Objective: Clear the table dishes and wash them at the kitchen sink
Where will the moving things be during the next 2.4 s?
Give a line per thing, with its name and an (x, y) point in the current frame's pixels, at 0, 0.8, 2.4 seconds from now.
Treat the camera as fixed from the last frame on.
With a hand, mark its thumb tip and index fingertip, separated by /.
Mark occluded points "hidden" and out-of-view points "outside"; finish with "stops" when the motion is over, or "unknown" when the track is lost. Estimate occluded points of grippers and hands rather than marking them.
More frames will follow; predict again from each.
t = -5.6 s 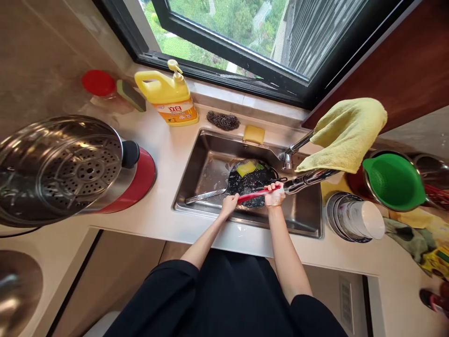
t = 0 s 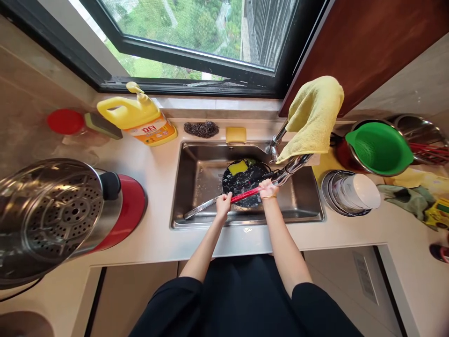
bunch of red chopsticks: (250, 193) (266, 191) (264, 189)
left hand: (232, 191)/(227, 200) (269, 168)/(268, 165) (265, 192)/(266, 181)

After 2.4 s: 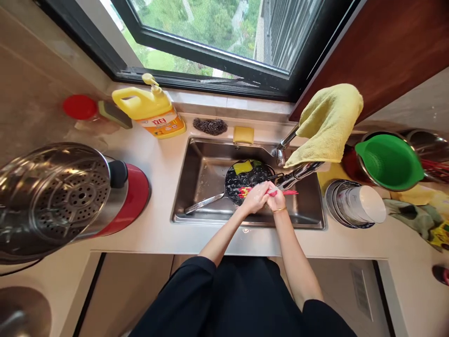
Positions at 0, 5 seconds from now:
bunch of red chopsticks: (267, 192) (281, 196)
left hand: (267, 195)/(269, 185) (281, 194)/(281, 204)
right hand: (270, 186)/(268, 181) (282, 195)/(282, 203)

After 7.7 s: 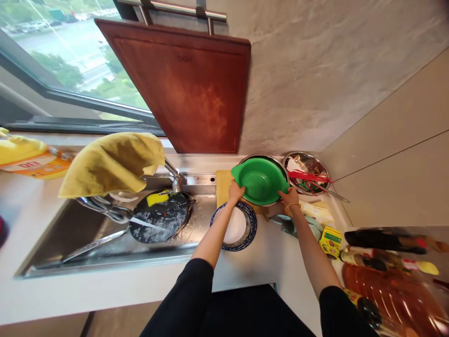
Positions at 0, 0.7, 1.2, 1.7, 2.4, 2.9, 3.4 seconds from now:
green plastic colander: (260, 181) (192, 182) (140, 236) (106, 233) (114, 235) (98, 245) (96, 245)
empty steel bowl: (262, 183) (204, 191) (145, 244) (111, 231) (122, 232) (105, 247) (103, 249)
left hand: (244, 187)/(237, 181) (181, 202)/(180, 200) (137, 235)/(140, 218) (123, 233)/(141, 233) (99, 271)/(106, 267) (85, 279)/(88, 276) (83, 278)/(85, 276)
right hand: (278, 191)/(288, 190) (205, 175)/(217, 167) (139, 256)/(155, 247) (139, 212)/(144, 217) (155, 208)/(151, 216) (170, 190)/(162, 194) (175, 192)/(170, 196)

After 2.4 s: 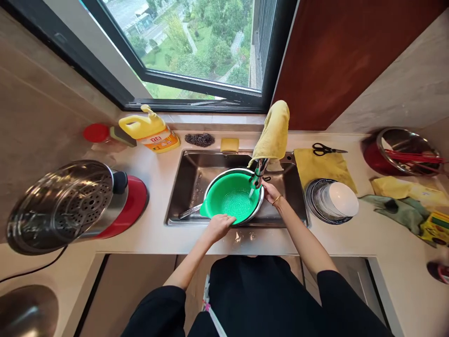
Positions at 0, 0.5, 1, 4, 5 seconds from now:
green plastic colander: (232, 198) (223, 204) (222, 204) (245, 198) (260, 200)
empty steel bowl: (234, 197) (225, 207) (224, 208) (241, 195) (254, 200)
left hand: (229, 224)/(231, 222) (228, 227)/(225, 226) (227, 227)/(223, 226) unknown
right hand: (259, 178)/(257, 185) (260, 164)/(256, 167) (264, 166)/(263, 169) (265, 196)/(263, 186) (278, 199)/(273, 186)

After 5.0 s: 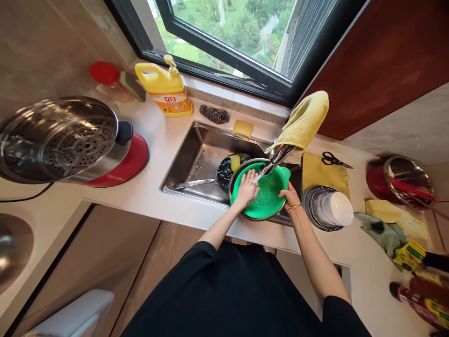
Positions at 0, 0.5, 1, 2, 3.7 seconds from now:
green plastic colander: (261, 190) (244, 184) (229, 179) (199, 164) (203, 197)
empty steel bowl: (256, 189) (239, 180) (249, 184) (252, 179) hidden
left hand: (259, 187)/(258, 173) (258, 212)/(262, 200) (238, 190)/(238, 191) (188, 164)/(189, 163) (195, 202)/(197, 196)
right hand: (280, 193)/(279, 180) (263, 181)/(264, 172) (261, 179)/(268, 180) (269, 186)/(273, 186) unknown

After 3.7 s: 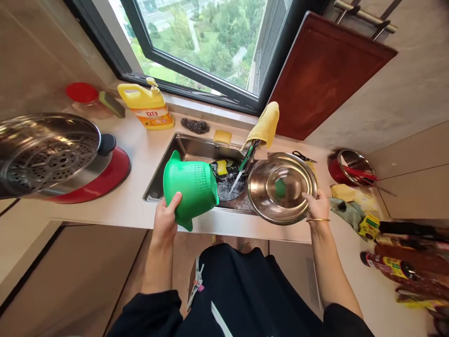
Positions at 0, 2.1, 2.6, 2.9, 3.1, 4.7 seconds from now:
bunch of red chopsticks: (359, 174) (359, 174) (359, 174) (359, 174) (359, 174) (311, 168)
green plastic colander: (190, 190) (333, 170) (326, 172) (329, 167) (337, 150) (318, 147)
steel bowl of utensils: (352, 169) hidden (367, 168) (379, 161) hidden (327, 173)
left hand: (183, 193)/(185, 191) (325, 171)/(318, 165) (312, 165)/(305, 156) (317, 158)/(311, 155) (321, 148)/(313, 146) (302, 149)/(294, 149)

